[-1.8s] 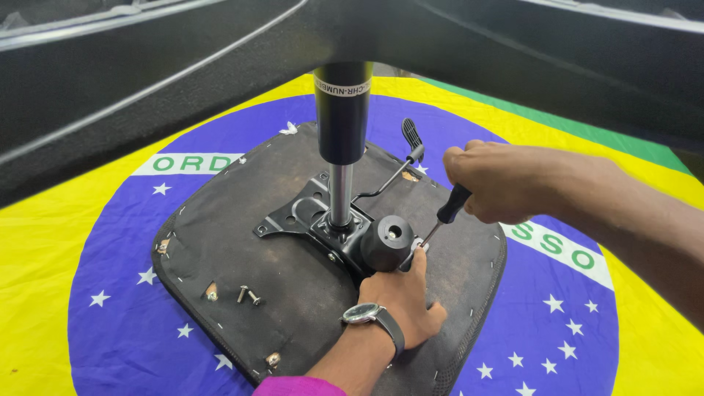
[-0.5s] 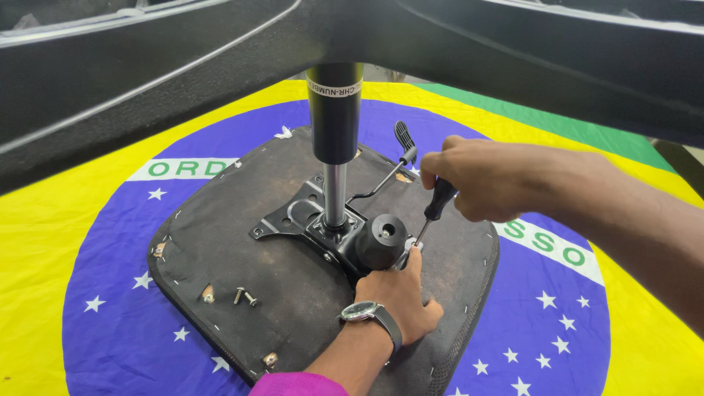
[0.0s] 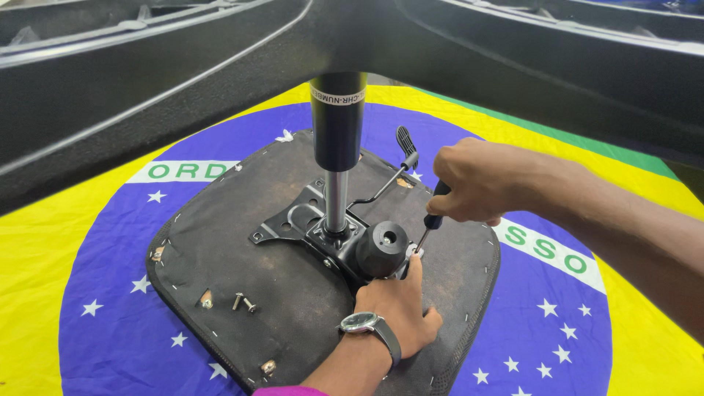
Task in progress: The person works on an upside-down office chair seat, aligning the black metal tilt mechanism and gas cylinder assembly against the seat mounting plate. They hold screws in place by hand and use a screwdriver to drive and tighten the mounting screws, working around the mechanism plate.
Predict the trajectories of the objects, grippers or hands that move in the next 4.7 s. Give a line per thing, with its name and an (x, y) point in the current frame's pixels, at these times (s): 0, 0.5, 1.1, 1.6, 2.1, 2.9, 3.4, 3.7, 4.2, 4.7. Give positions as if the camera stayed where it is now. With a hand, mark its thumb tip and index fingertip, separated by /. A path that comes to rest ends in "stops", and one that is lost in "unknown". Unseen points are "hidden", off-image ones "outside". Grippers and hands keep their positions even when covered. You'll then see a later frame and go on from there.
black-handled screwdriver: (433, 218) (444, 218) (443, 205) (439, 196) (450, 199) (438, 202) (442, 203) (433, 195) (430, 196) (439, 203)
left hand: (433, 313)/(408, 252) (428, 307)/(396, 296) (420, 219)/(428, 202) (404, 245)/(416, 236) (416, 249)/(422, 243) (429, 250)/(411, 234) (419, 250)/(407, 235) (421, 245)/(410, 239) (431, 238)/(414, 234) (419, 244)/(408, 227)
right hand: (438, 207)/(475, 210) (442, 195)/(483, 215) (461, 195)/(446, 171) (452, 184)/(459, 175) (451, 162)/(481, 193) (438, 179)/(464, 197) (444, 176)/(462, 177) (454, 181)/(449, 158) (420, 160)/(454, 187) (436, 178)/(452, 181)

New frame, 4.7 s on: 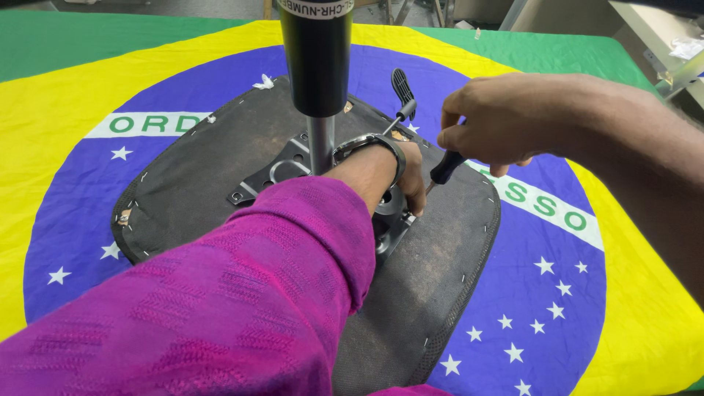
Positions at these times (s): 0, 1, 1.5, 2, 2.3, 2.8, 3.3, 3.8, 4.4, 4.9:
black-handled screwdriver: (442, 172) (436, 165) (427, 168) (436, 168) (433, 174) (422, 161) (438, 161) (436, 164) (430, 182) (437, 179)
left hand: (416, 217)/(404, 197) (413, 218)/(404, 208) (406, 217)/(417, 211) (413, 215)/(412, 197) (428, 195)/(426, 181) (429, 177)/(414, 167) (442, 182)/(424, 165) (439, 194)/(431, 176) (432, 200)/(430, 186) (447, 207)/(425, 184)
right hand: (441, 141)/(458, 145) (415, 120)/(482, 154) (439, 162)/(430, 143) (439, 131)/(463, 147) (422, 150)/(450, 140) (412, 117)/(459, 154) (448, 152)/(446, 141) (436, 162)/(433, 130) (427, 161)/(440, 163) (416, 138)/(468, 175)

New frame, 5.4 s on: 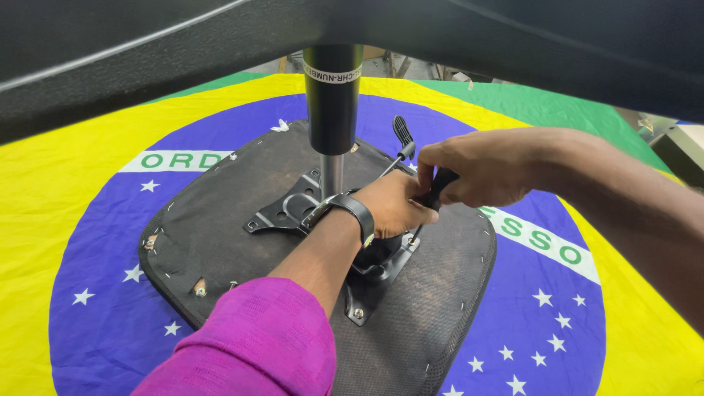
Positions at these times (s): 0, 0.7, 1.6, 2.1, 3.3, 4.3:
left hand: (436, 217)/(435, 208) (443, 227)/(426, 204) (441, 221)/(425, 203) (442, 220)/(426, 205) (441, 217)/(431, 201) (445, 228)/(426, 208)
right hand: (441, 203)/(431, 190) (457, 217)/(439, 190) (431, 170)/(440, 193) (436, 202)/(425, 185) (430, 191)/(460, 181) (437, 199)/(469, 207)

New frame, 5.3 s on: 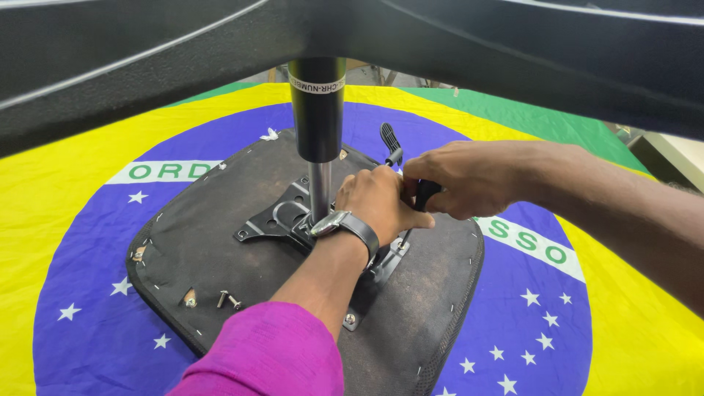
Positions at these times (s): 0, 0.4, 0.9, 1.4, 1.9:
right hand: (426, 210)/(411, 201) (417, 178)/(422, 189) (413, 204)/(434, 203) (445, 212)/(422, 189) (413, 182)/(446, 194)

